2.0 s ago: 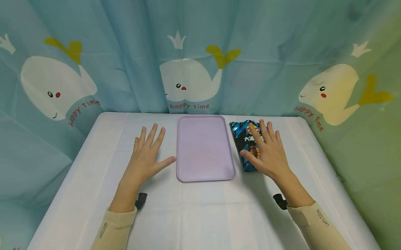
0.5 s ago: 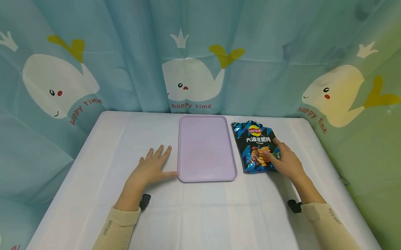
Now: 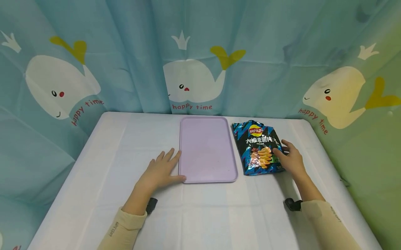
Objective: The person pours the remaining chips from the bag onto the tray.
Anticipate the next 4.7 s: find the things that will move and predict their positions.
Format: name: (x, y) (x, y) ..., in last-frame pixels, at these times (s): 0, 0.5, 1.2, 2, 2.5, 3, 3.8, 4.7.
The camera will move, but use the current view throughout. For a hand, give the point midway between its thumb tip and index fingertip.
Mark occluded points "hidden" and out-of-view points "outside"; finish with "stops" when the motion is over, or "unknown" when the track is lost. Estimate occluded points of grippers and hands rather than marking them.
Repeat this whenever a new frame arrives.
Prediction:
blue and black chip bag: (258, 148) (259, 146) (254, 134) (238, 135) (234, 136) stops
right hand: (279, 144) (283, 140) (280, 129) (263, 125) (255, 124) (251, 125) (245, 123) (238, 120)

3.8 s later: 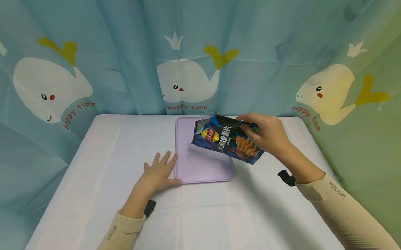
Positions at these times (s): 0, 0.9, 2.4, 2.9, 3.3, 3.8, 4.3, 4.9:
right hand: (240, 123) (233, 120) (231, 123) (230, 122) (227, 121) (229, 122) stops

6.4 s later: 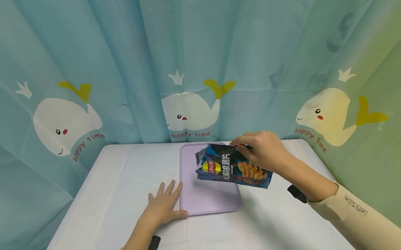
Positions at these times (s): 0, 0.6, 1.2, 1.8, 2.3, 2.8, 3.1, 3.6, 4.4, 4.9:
blue and black chip bag: (234, 165) (235, 166) (237, 165) (239, 166) (240, 166) (244, 167) (239, 165) (244, 166) (242, 165) (245, 166)

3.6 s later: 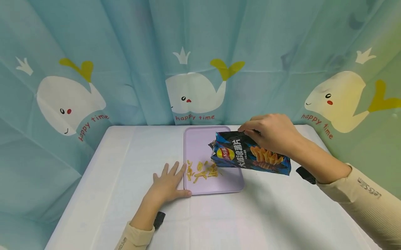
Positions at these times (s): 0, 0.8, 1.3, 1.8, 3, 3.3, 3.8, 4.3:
blue and black chip bag: (249, 152) (247, 151) (251, 152) (252, 151) (250, 151) (251, 150) (254, 152) (255, 158)
right hand: (242, 132) (243, 132) (243, 133) (244, 132) (244, 133) (244, 132) (248, 131) (277, 138)

